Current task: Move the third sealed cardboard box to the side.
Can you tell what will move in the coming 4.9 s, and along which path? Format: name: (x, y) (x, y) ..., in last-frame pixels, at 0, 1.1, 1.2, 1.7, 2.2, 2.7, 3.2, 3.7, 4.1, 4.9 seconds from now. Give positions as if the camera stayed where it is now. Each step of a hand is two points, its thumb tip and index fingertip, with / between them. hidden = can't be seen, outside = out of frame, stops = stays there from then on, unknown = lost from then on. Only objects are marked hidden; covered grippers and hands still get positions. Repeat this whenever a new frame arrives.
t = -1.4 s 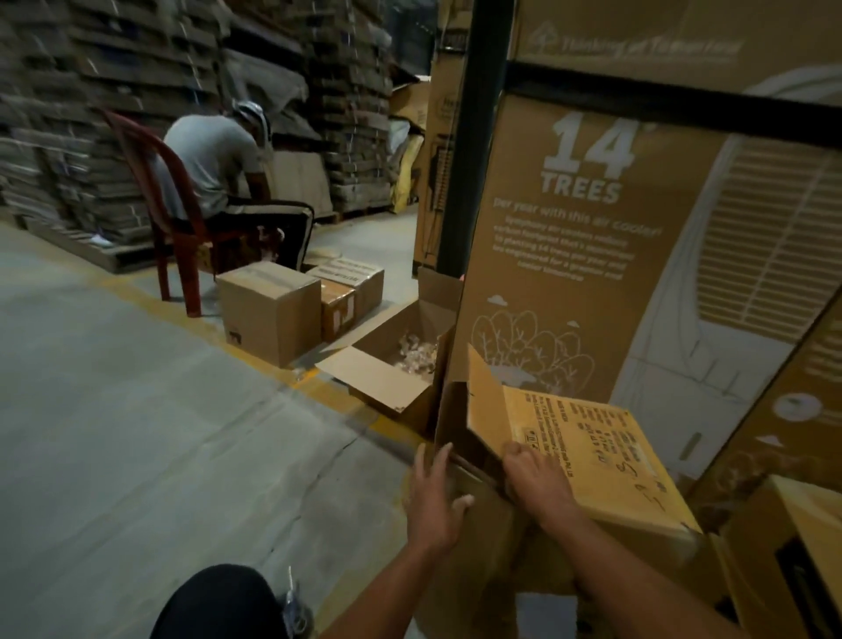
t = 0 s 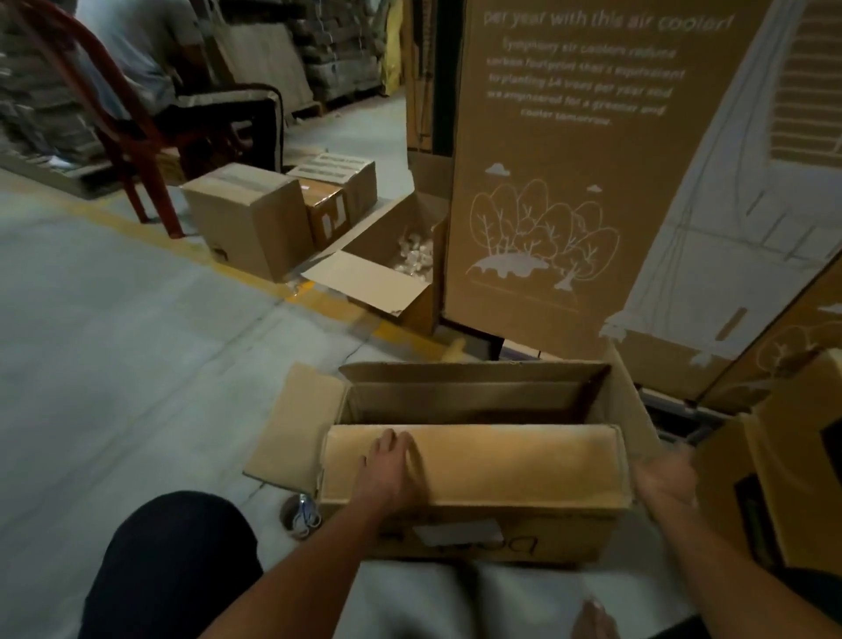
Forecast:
brown cardboard box with flaps: (474, 461) (471, 475) (472, 475) (485, 450) (483, 446) (492, 463) (497, 457) (484, 453) (469, 454) (470, 454)
left hand: (419, 484)/(405, 430) (305, 481)/(272, 453) (300, 484)/(267, 457) (347, 476)/(306, 434) (378, 446)/(371, 463) (465, 445)/(471, 395) (495, 416)/(509, 368) (469, 373)/(474, 329) (472, 400)/(462, 358) (457, 420)/(466, 360)
right hand: (628, 458)/(667, 458) (446, 518)/(457, 528) (449, 519)/(460, 530) (465, 408)/(472, 360) (478, 410)/(491, 368) (541, 507)/(561, 508) (609, 507)/(663, 474) (520, 543)/(529, 513) (524, 471)/(527, 463) (519, 495)/(542, 468)

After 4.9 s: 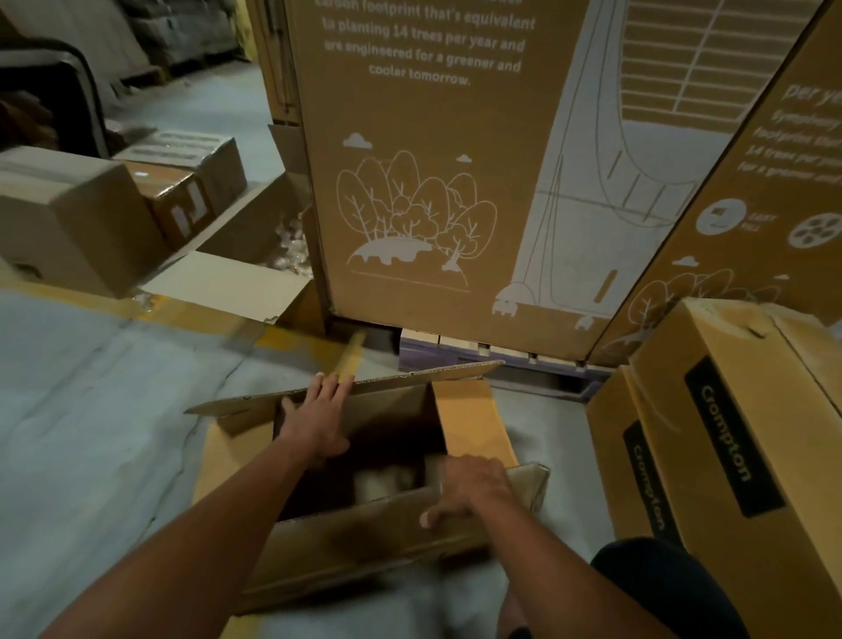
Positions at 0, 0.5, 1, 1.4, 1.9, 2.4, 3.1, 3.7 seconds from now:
brown cardboard box with flaps: (366, 481) (359, 484) (360, 481) (357, 476) (360, 460) (452, 347) outside outside
left hand: (348, 442)/(350, 369) (373, 442)/(359, 414) (285, 483)/(276, 452) (268, 467)/(233, 474) (277, 437)/(248, 429) (353, 281)/(317, 269) outside/(770, 70) outside
right hand: (423, 518)/(446, 476) (426, 489)/(456, 413) (436, 465)/(459, 420) (446, 430)/(475, 427) (447, 417)/(490, 404) (600, 329)/(723, 342) outside outside

